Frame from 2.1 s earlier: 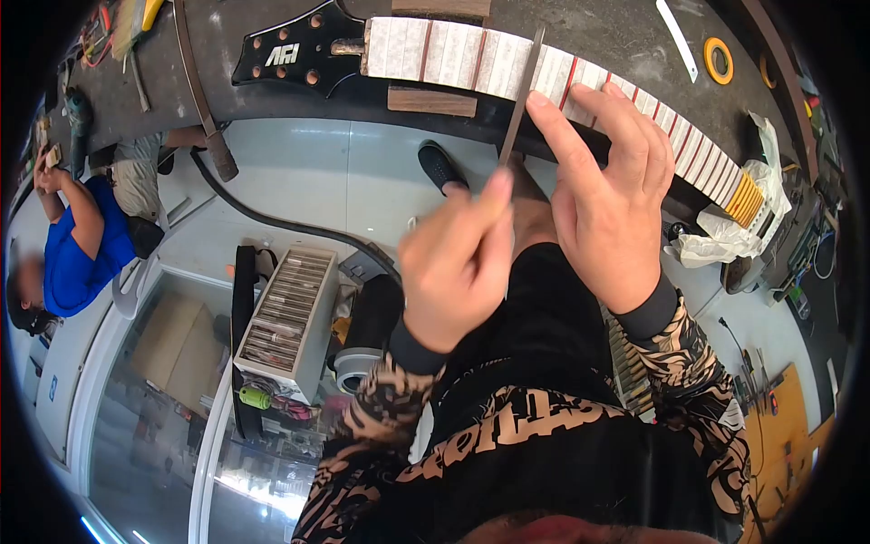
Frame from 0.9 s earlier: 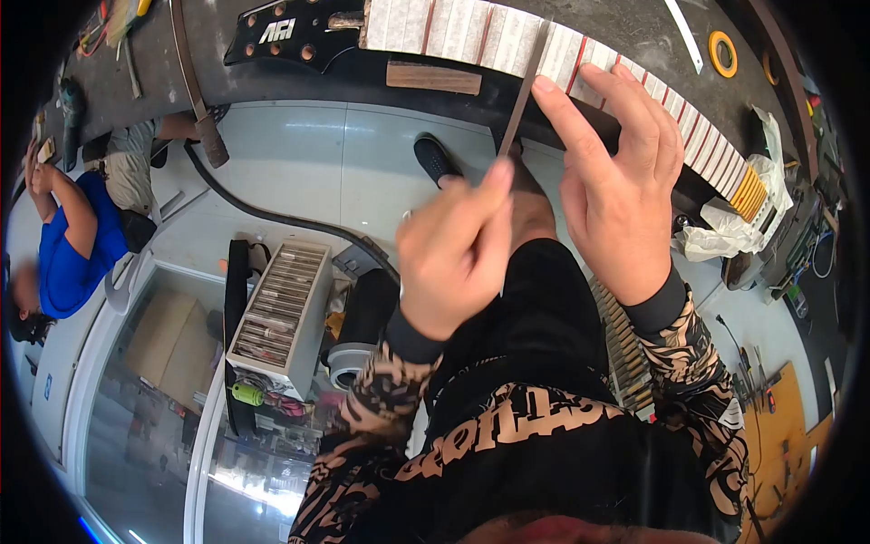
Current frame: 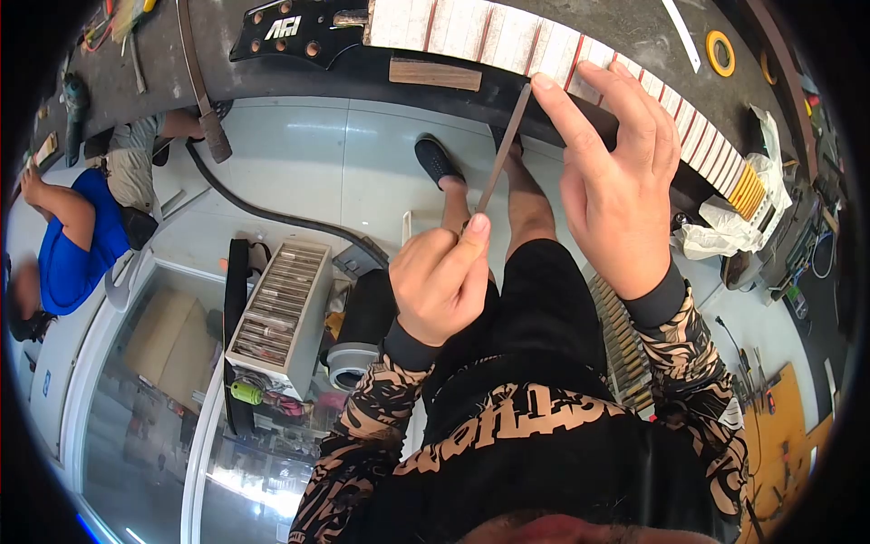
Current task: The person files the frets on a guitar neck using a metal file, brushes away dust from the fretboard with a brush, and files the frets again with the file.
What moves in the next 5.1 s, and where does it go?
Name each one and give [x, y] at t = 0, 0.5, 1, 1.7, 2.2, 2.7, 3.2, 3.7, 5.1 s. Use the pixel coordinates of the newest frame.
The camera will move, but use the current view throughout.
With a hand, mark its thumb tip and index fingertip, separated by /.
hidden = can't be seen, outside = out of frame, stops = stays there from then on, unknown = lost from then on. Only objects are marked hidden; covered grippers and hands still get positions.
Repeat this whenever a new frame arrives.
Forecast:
small file with light wooden handle: [492, 184] [525, 89] [496, 169] [523, 93] [483, 170] [495, 166] [517, 111] [532, 55] [494, 168]
left hand: [470, 239]/[483, 214] [509, 166]/[522, 121] [489, 208]/[499, 173] [509, 163]/[520, 123] [462, 230]/[461, 188] [484, 210]/[493, 173] [497, 179]/[506, 136] [513, 144]/[523, 94] [485, 212]/[491, 175]

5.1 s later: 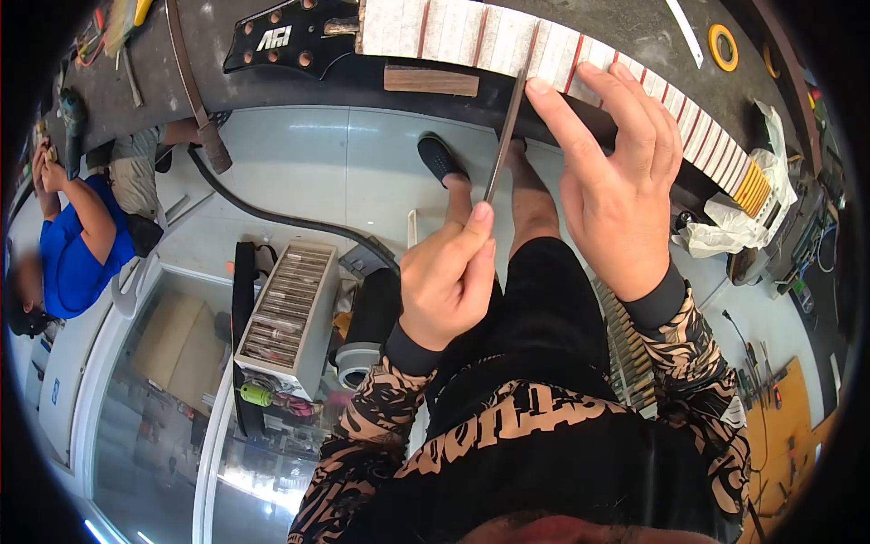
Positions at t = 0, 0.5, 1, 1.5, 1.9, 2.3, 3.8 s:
small file with light wooden handle: [495, 174] [524, 119] [522, 101] [497, 166] [494, 169] [493, 178] [470, 170]
left hand: [487, 218]/[491, 182] [495, 180]/[519, 136] [503, 172]/[521, 120] [483, 215]/[493, 179] [477, 219]/[491, 186] [472, 233]/[487, 202] [469, 242]/[452, 198]

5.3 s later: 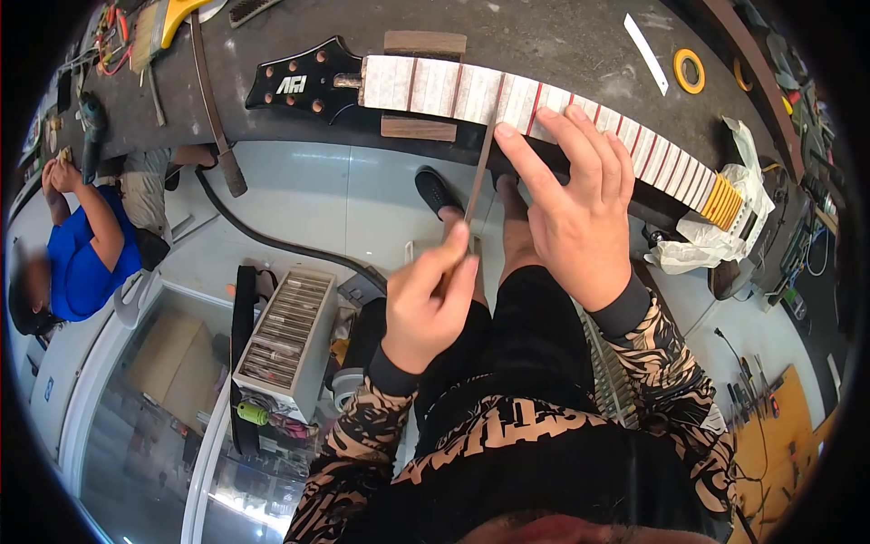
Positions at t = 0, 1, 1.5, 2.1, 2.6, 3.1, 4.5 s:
small file with light wooden handle: [473, 201] [468, 117] [430, 468] [455, 504] [407, 499] [180, 362] [180, 102]
left hand: [467, 254]/[464, 218] [475, 206]/[459, 162] [416, 466]/[417, 438] [427, 503]/[427, 482] [384, 502]/[380, 487] [190, 372]/[191, 349] unknown
right hand: [548, 186]/[500, 132] [561, 211]/[519, 136] [449, 440]/[433, 437] [503, 472]/[488, 462] [501, 466]/[503, 452] [483, 304]/[493, 286] unknown

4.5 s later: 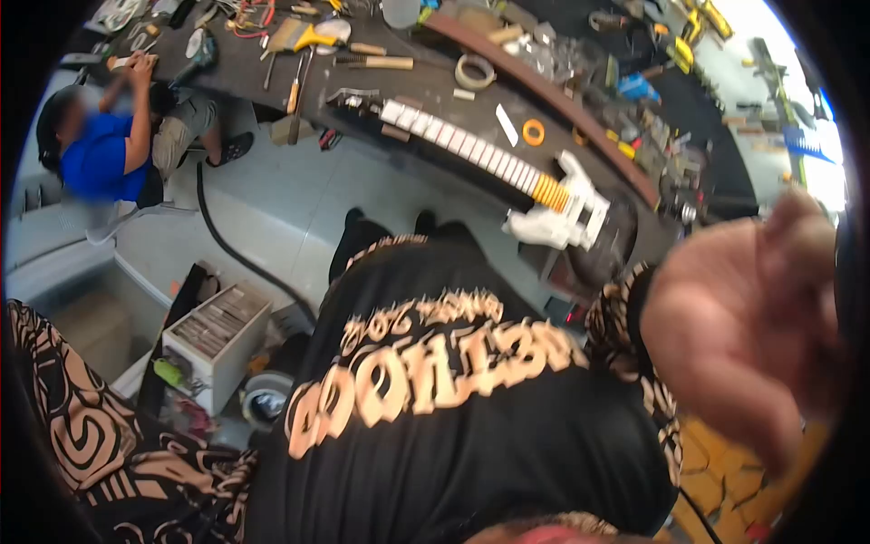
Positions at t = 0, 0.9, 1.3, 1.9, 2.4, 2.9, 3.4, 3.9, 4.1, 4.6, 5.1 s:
long metal file with dark handle: [302, 98] [302, 98] [302, 98] [302, 98] [302, 98] [302, 96] [288, 104] [287, 126] [322, 146] [381, 182] [313, 198]
left hand: [441, 98]/[498, 27] [666, 146]/[696, 110] [700, 150]/[728, 114] [693, 172]/[734, 133] [258, 42]/[253, 39] [306, 123]/[294, 117] [274, 125]/[281, 135] [261, 171]/[266, 177] [289, 188]/[291, 187] [340, 209]/[336, 196] [279, 237]/[271, 228]

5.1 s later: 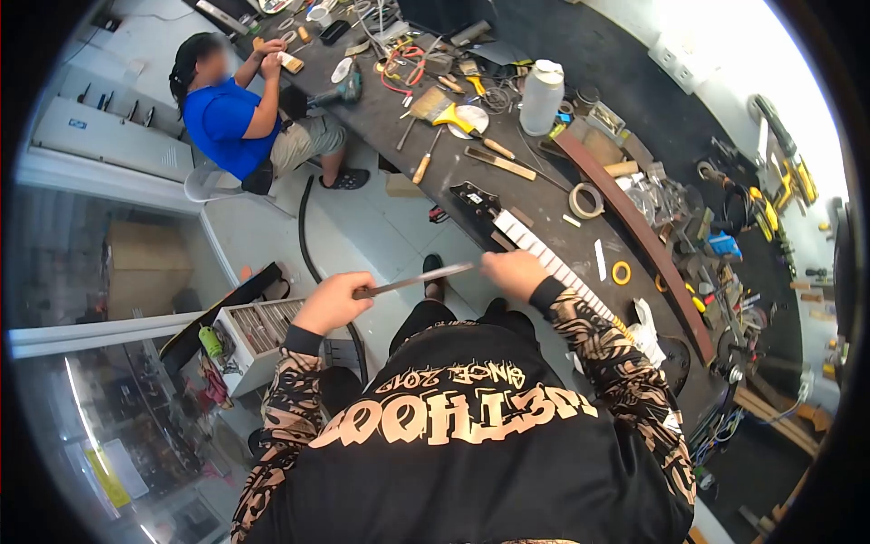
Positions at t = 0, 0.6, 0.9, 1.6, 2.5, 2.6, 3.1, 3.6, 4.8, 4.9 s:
long metal file with dark handle: [415, 280] [335, 162] [323, 162] [318, 155] [383, 149] [386, 152] [469, 194] [491, 231] [491, 260] [494, 262]
wide paintbrush with yellow handle: [444, 113] [444, 113] [444, 113] [444, 113] [464, 106] [488, 110] [535, 208] [560, 254] [563, 216] [562, 219]
left hand: [374, 302]/[369, 290] [358, 188]/[360, 193] [287, 139]/[300, 137] [322, 170]/[327, 177] [359, 164]/[378, 158] [367, 176]/[378, 164] [459, 234]/[452, 206] [483, 262]/[479, 233] [478, 290]/[482, 271] [482, 297]/[483, 275]
right hand: [483, 273]/[490, 267] [350, 211]/[355, 217] [344, 198]/[353, 206] [427, 133]/[434, 128] [463, 130]/[480, 129] [490, 132]/[505, 130] [564, 224]/[578, 215] [574, 280]/[580, 279] [579, 245]/[581, 227] [574, 252]/[577, 236]

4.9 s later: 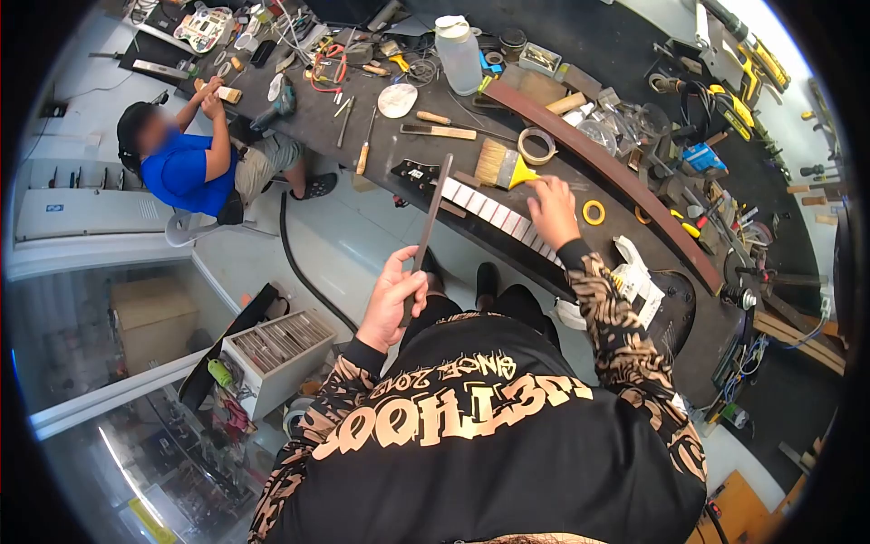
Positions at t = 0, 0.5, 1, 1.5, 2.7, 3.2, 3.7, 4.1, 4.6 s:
long metal file with dark handle: [427, 234] [465, 239] [480, 246] [467, 249] [478, 255] [498, 218] [502, 212] [506, 202] [505, 205]
left hand: [421, 272]/[421, 249] [448, 292]/[449, 262] [447, 283]/[461, 267] [445, 297]/[447, 283] [452, 288]/[458, 266] [472, 257]/[480, 236] [478, 251]/[485, 231] [483, 244]/[491, 224] [481, 249]/[488, 224]
right hand: [528, 202]/[527, 185] [475, 235]/[459, 235] [493, 240]/[474, 238] [481, 237]/[463, 228] [504, 250]/[498, 223] [504, 256]/[498, 222] stops

